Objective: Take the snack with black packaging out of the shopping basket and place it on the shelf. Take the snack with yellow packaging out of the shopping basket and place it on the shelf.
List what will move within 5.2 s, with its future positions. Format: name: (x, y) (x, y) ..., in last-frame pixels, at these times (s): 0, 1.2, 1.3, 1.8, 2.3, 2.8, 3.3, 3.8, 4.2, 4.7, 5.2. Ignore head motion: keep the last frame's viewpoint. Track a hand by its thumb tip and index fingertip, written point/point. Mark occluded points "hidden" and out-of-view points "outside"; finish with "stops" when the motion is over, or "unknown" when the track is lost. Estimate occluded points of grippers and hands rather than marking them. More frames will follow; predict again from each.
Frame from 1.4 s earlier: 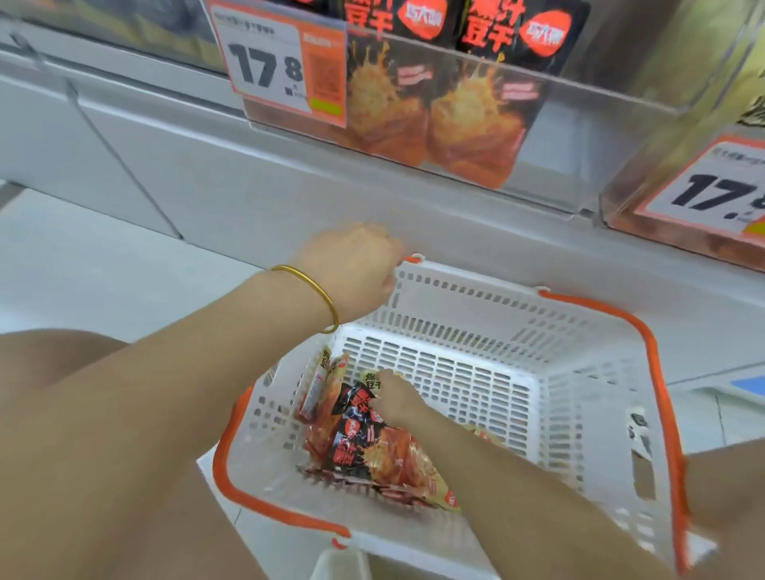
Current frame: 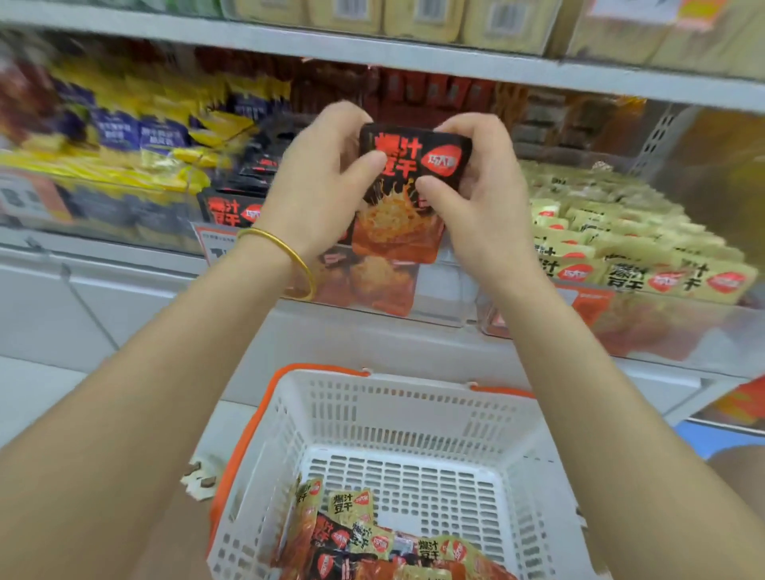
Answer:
black snack packet: (404, 194) (391, 260) stops
yellow snack packet: (342, 505) (342, 505) (342, 505) (320, 499) (446, 419) (675, 283) (751, 251) (685, 296) (694, 307) (687, 319) (687, 319)
yellow snack packet: outside outside outside outside outside outside outside outside outside outside (452, 579)
left hand: (381, 156)/(378, 147) (329, 388)/(336, 372) (329, 398)/(334, 381) (325, 392)/(325, 383) (438, 391)/(427, 363) (681, 242)/(686, 206) (759, 211)/(764, 202) (693, 257)/(677, 244) (694, 309)/(693, 288) (473, 460)/(474, 450) (458, 462)/(460, 452)
right hand: (420, 190)/(432, 137) (344, 430)/(353, 416) (333, 475)/(342, 459) (331, 493)/(323, 492) (457, 406)/(470, 384) (688, 285)/(689, 254) (762, 260)/outside (735, 269)/(744, 256) (752, 290)/outside (497, 502)/(503, 507) (465, 533)/(470, 534)

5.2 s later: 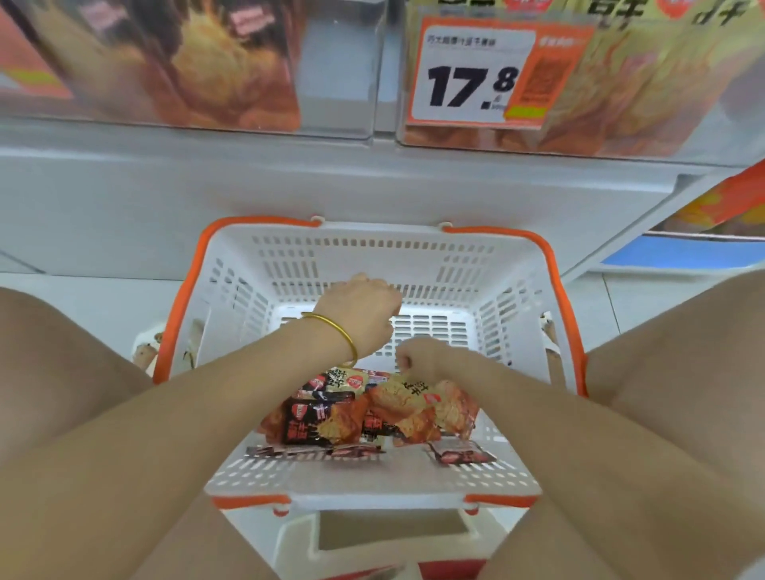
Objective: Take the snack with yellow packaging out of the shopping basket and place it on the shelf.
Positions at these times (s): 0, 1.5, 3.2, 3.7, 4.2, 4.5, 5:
yellow snack packet: (404, 403) outside (711, 67) stops
yellow snack packet: (454, 407) (454, 407) (441, 377) (447, 272) outside outside outside
left hand: (390, 312)/(395, 301) outside (384, 312)/(387, 305) (436, 236)/(440, 212) outside outside outside
right hand: (410, 370)/(413, 371) outside (438, 350)/(436, 346) (457, 227)/(455, 213) outside outside outside

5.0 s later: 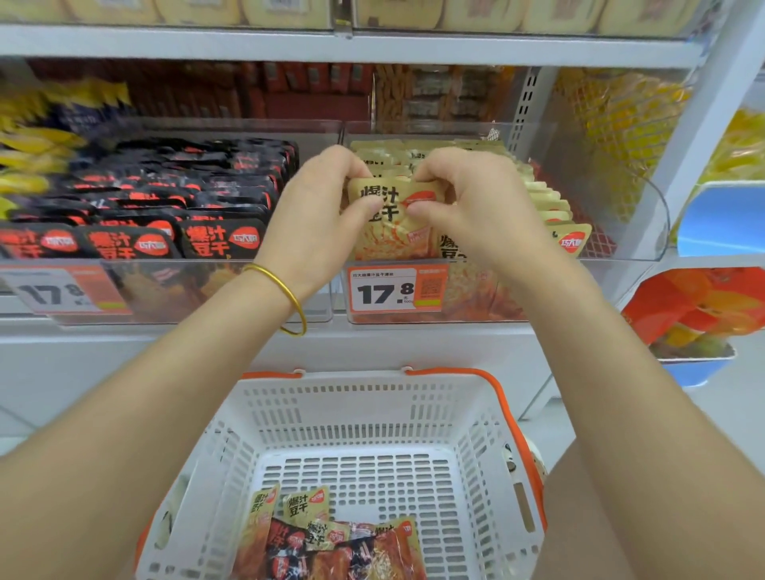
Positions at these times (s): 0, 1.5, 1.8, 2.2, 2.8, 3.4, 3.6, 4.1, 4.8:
yellow snack packet: (393, 225) hidden (389, 256) stops
black snack packet: (380, 560) outside (365, 534) (303, 425) (206, 206) (228, 263) (225, 266) (219, 277) (219, 277)
yellow snack packet: hidden hidden (314, 572) (314, 572) (314, 572) (314, 572) (314, 572) (375, 568) (364, 522)
left hand: (376, 193)/(369, 179) (334, 455)/(338, 449) (327, 463)/(322, 445) (283, 381)/(277, 390) (161, 184)/(166, 157) (184, 249)/(191, 228) (178, 261)/(184, 236) (288, 451)/(296, 438) (317, 468)/(321, 437)
right hand: (402, 203)/(406, 189) (384, 570)/(389, 556) (380, 510)/(383, 500) (310, 413)/(299, 393) (218, 218)/(222, 166) (248, 242)/(229, 196) (245, 251)/(228, 203) (386, 526)/(368, 500) (370, 500)/(366, 495)

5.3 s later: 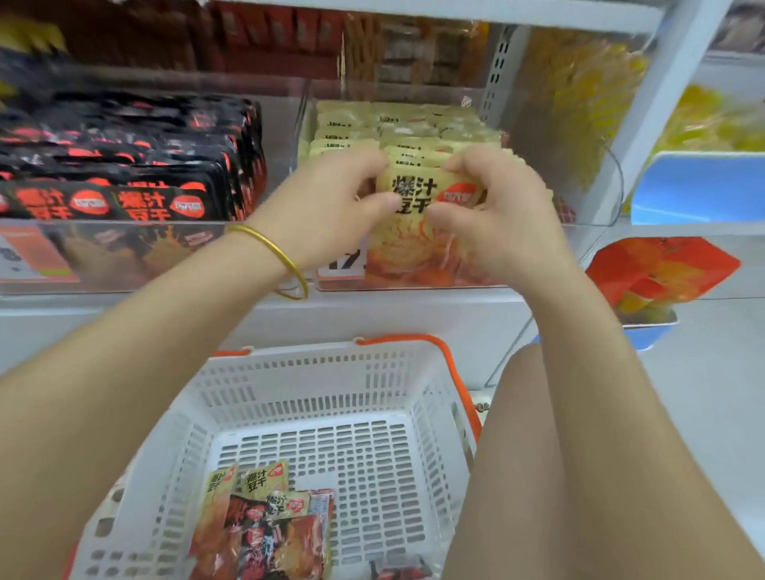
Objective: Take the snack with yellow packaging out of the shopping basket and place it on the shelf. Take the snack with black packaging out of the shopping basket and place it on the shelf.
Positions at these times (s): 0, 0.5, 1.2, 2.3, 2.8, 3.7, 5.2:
yellow snack packet: (421, 225) (450, 174) (436, 230) (465, 232) stops
black snack packet: (400, 568) hidden hidden (387, 531) (271, 424) outside outside
left hand: (392, 202)/(377, 209) (432, 144)/(417, 146) (422, 192)/(411, 182) (314, 430)/(319, 429) (266, 404)/(269, 389) outside outside
right hand: (421, 216)/(428, 186) (463, 152)/(464, 123) (447, 200)/(451, 188) (380, 513)/(385, 522) (280, 372)/(289, 374) outside outside

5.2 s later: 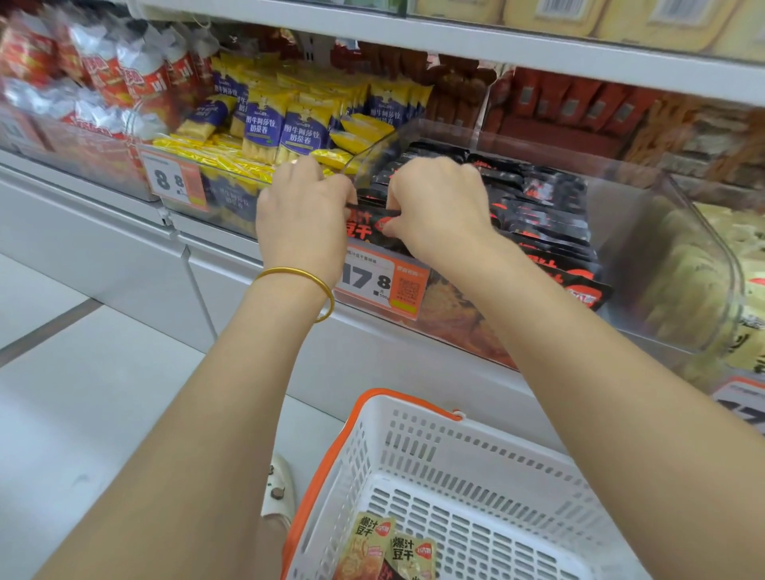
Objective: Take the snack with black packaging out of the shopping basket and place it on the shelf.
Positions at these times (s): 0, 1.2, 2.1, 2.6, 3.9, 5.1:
black snack packet: hidden outside (454, 201) (439, 251) (394, 239) (394, 239)
black snack packet: outside outside outside outside outside (581, 266)
left hand: (335, 193)/(340, 181) (439, 511)/(431, 494) (461, 187)/(469, 160) (440, 203)/(435, 195) (412, 540)/(406, 525) (497, 297)/(496, 271)
right hand: (398, 210)/(392, 209) outside (492, 244)/(492, 207) (481, 225)/(487, 209) outside (566, 286)/(601, 271)

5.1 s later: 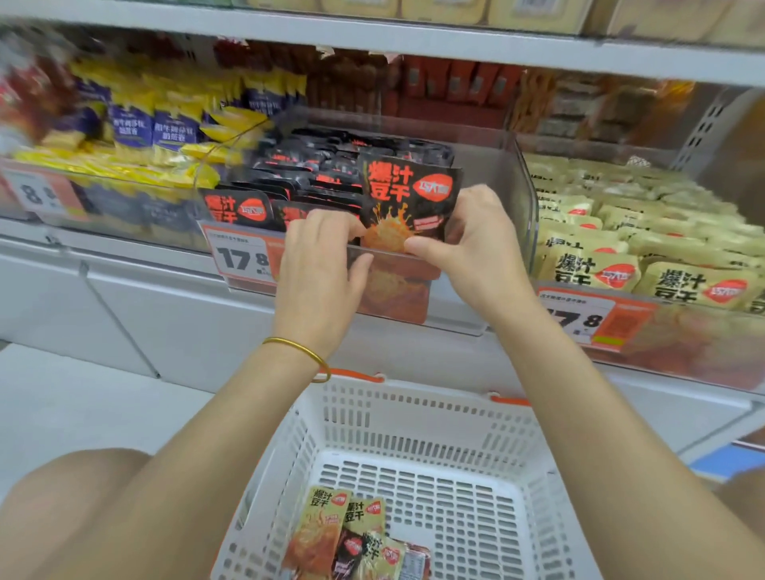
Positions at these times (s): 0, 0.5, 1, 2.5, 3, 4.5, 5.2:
black snack packet: (404, 215) (397, 243) (395, 263) (408, 258) stops
yellow snack packet: (380, 560) (380, 560) (380, 560) (403, 519) (669, 270) (584, 274) hidden
left hand: (360, 257)/(354, 234) (358, 256)/(353, 222) (357, 247)/(365, 201) (394, 471)/(398, 438) (627, 223)/(595, 223) (479, 359)/(480, 349) (350, 472)/(350, 467)
right hand: (405, 236)/(425, 218) (410, 224)/(434, 229) (411, 226)/(427, 225) (416, 480)/(412, 478) (665, 261)/(701, 226) (536, 367)/(530, 365) (386, 551)/(376, 480)

